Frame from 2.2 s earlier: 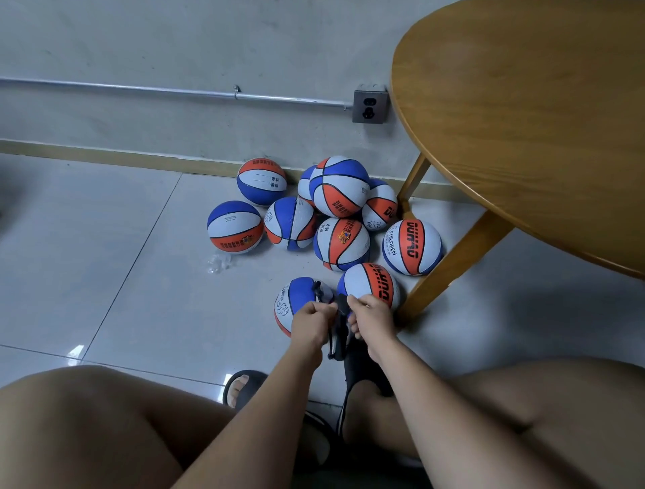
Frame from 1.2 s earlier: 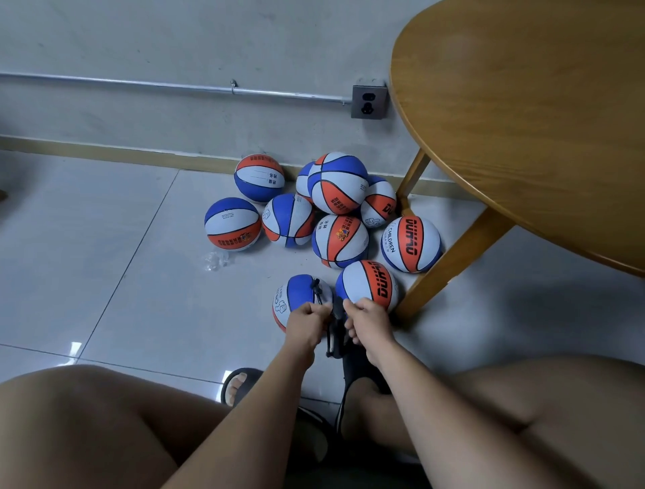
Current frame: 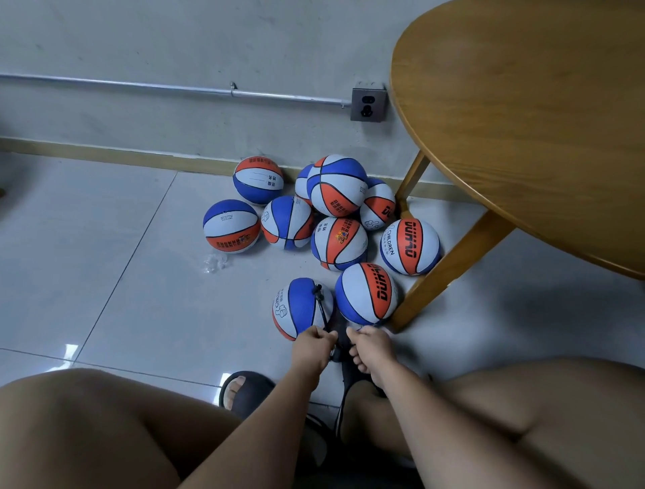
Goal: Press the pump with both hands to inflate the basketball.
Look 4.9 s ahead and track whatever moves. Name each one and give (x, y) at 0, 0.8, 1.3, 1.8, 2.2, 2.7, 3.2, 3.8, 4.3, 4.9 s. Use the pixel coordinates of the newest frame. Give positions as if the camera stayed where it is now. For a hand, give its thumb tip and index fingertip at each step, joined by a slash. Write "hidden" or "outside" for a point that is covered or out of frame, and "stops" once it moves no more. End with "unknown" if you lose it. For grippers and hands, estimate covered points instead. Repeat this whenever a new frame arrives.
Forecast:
black hand air pump: (341, 344) (338, 333) (336, 341) (339, 333) (339, 350) (337, 324) (340, 348) (340, 330) (340, 348) (340, 334)
left hand: (333, 334)/(329, 344) (331, 314)/(325, 327) (327, 329)/(323, 338) (330, 315)/(326, 328) (331, 342)/(326, 354) (330, 299)/(324, 313) (333, 339)/(328, 351) (334, 313)/(328, 326) (333, 340)/(329, 353) (333, 324)/(331, 337)
right hand: (348, 331)/(350, 342) (347, 313)/(350, 326) (343, 323)/(344, 339) (345, 315)/(350, 329) (345, 340)/(346, 354) (344, 300)/(348, 315) (345, 336)/(348, 351) (347, 308)/(348, 321) (345, 333)/(346, 345) (345, 317)/(350, 330)

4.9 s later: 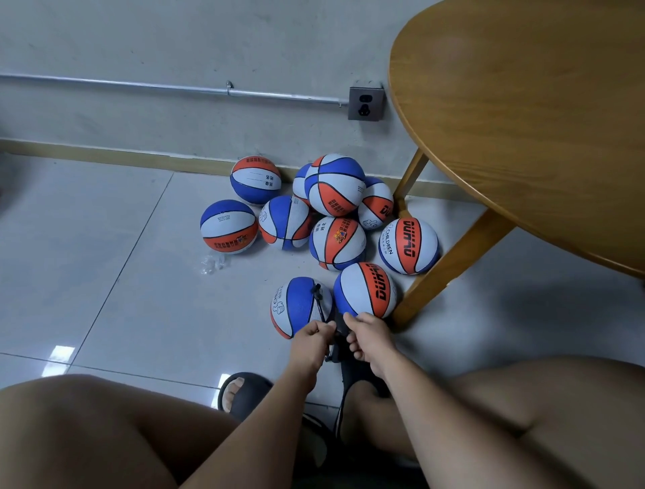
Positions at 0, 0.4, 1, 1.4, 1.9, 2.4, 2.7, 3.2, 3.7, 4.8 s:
black hand air pump: (340, 335) (338, 347) (338, 331) (340, 346) (334, 330) (338, 342) (334, 318) (337, 342) (334, 319) (333, 318)
left hand: (333, 325)/(330, 337) (331, 342)/(331, 355) (330, 318)/(328, 334) (331, 341)/(332, 351) (327, 313)/(322, 328) (330, 330)/(325, 343) (324, 288)/(320, 303) (329, 329)/(323, 343) (328, 295)/(320, 304) (326, 292)/(321, 301)
right hand: (344, 317)/(349, 330) (342, 334)/(344, 344) (343, 310)/(347, 324) (345, 331)/(345, 343) (341, 310)/(344, 324) (344, 323)/(345, 343) (339, 286)/(344, 309) (342, 327)/(345, 344) (338, 289)/(346, 308) (338, 287)/(346, 307)

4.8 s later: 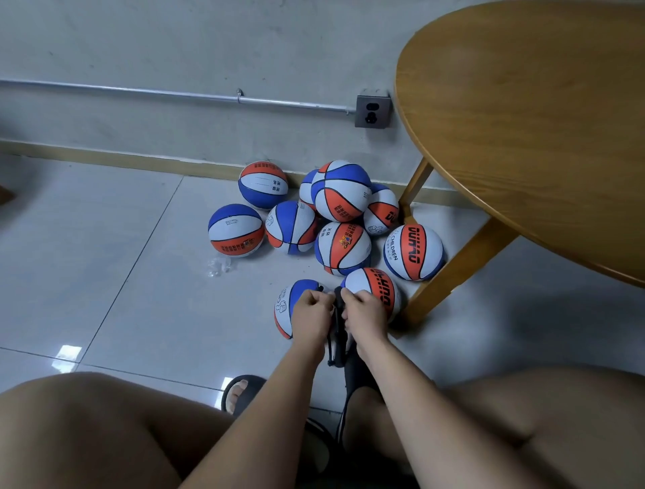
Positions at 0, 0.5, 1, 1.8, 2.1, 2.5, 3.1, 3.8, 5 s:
black hand air pump: (338, 323) (341, 342) (338, 334) (342, 356) (337, 333) (338, 336) (339, 355) (339, 336) (340, 337)
left hand: (331, 296)/(325, 305) (334, 328)/(330, 338) (331, 316)/(325, 323) (337, 348)/(329, 358) (331, 310)/(324, 322) (332, 312)/(326, 327) (332, 343)/(327, 357) (333, 313)/(328, 331) (332, 314)/(330, 328)
right hand: (342, 291)/(350, 312) (346, 325)/(350, 342) (339, 309)/(345, 327) (346, 344)/(349, 358) (339, 306)/(345, 326) (343, 314)/(349, 329) (340, 339)/(345, 356) (342, 312)/(349, 331) (346, 314)/(349, 334)

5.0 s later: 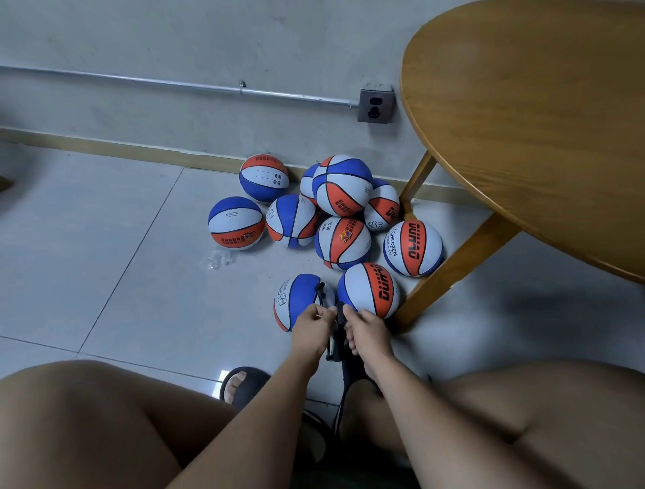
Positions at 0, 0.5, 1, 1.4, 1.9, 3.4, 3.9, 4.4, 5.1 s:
black hand air pump: (339, 331) (340, 347) (338, 322) (336, 339) (336, 331) (340, 325) (343, 345) (338, 321) (341, 340)
left hand: (331, 308)/(329, 321) (333, 336)/(329, 348) (333, 293)/(328, 307) (328, 324)/(326, 338) (330, 315)/(327, 324) (336, 302)/(333, 317) (337, 337)/(331, 347) (333, 295)/(327, 307) (336, 330)/(329, 339)
right hand: (345, 308)/(348, 328) (346, 336)/(347, 350) (345, 292)/(350, 311) (343, 325)/(342, 343) (340, 308)/(342, 328) (350, 297)/(349, 317) (348, 333)/(346, 347) (342, 293)/(348, 311) (347, 327)/(345, 340)

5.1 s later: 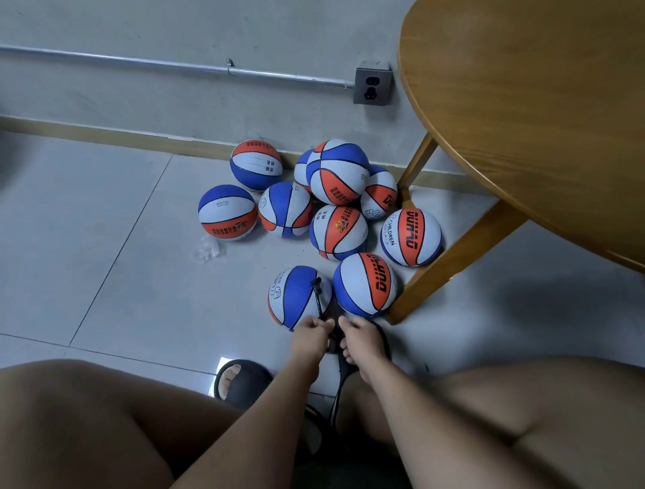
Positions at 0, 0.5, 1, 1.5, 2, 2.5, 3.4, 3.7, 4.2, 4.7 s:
black hand air pump: (337, 334) (334, 319) (335, 341) (331, 316) (332, 345) (329, 314) (333, 320) (333, 319) (335, 340) (331, 317)
left hand: (331, 324)/(323, 333) (330, 295)/(323, 309) (330, 330)/(323, 341) (326, 287)/(319, 300) (325, 333)/(320, 346) (323, 288)/(314, 300) (329, 296)/(324, 313) (330, 293)/(324, 310) (330, 330)/(325, 343) (327, 287)/(321, 301)
right hand: (342, 320)/(340, 333) (342, 294)/(344, 313) (341, 328)/(339, 343) (336, 285)/(343, 307) (337, 330)/(340, 345) (333, 282)/(341, 303) (340, 293)/(345, 312) (339, 290)/(345, 308) (338, 325)/(345, 343) (337, 284)/(339, 303)

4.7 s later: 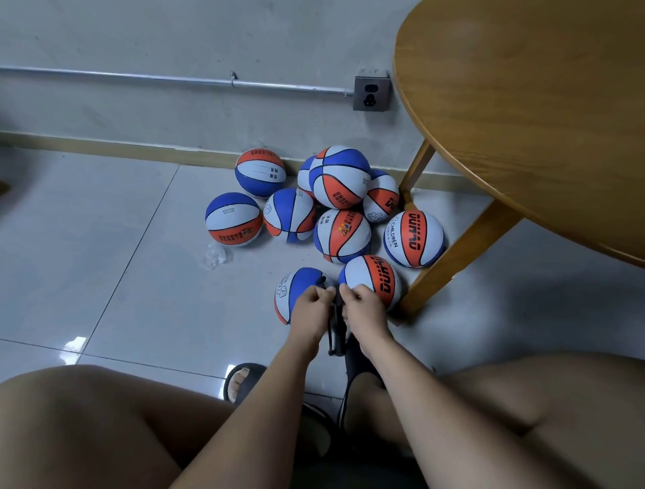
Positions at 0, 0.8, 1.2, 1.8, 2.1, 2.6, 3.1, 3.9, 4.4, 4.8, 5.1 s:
black hand air pump: (337, 318) (341, 334) (339, 323) (340, 341) (337, 318) (340, 331) (340, 331) (345, 330) (344, 333) (342, 338) (342, 344)
left hand: (332, 288)/(327, 303) (336, 316)/(332, 329) (334, 297)/(330, 309) (333, 327)/(328, 340) (329, 289)/(325, 303) (334, 310)/(330, 329) (333, 314)/(329, 331) (340, 310)/(333, 331) (339, 324)/(329, 346) (312, 311)/(292, 279) (322, 305)/(299, 277)
right hand: (342, 286)/(345, 304) (344, 314)/(347, 331) (343, 295)/(348, 313) (342, 324)/(347, 341) (344, 288)/(350, 308) (345, 309)/(350, 331) (342, 308)/(345, 327) (350, 308)/(352, 332) (348, 311)/(355, 324) (327, 283)/(336, 286) (321, 289)/(332, 290)

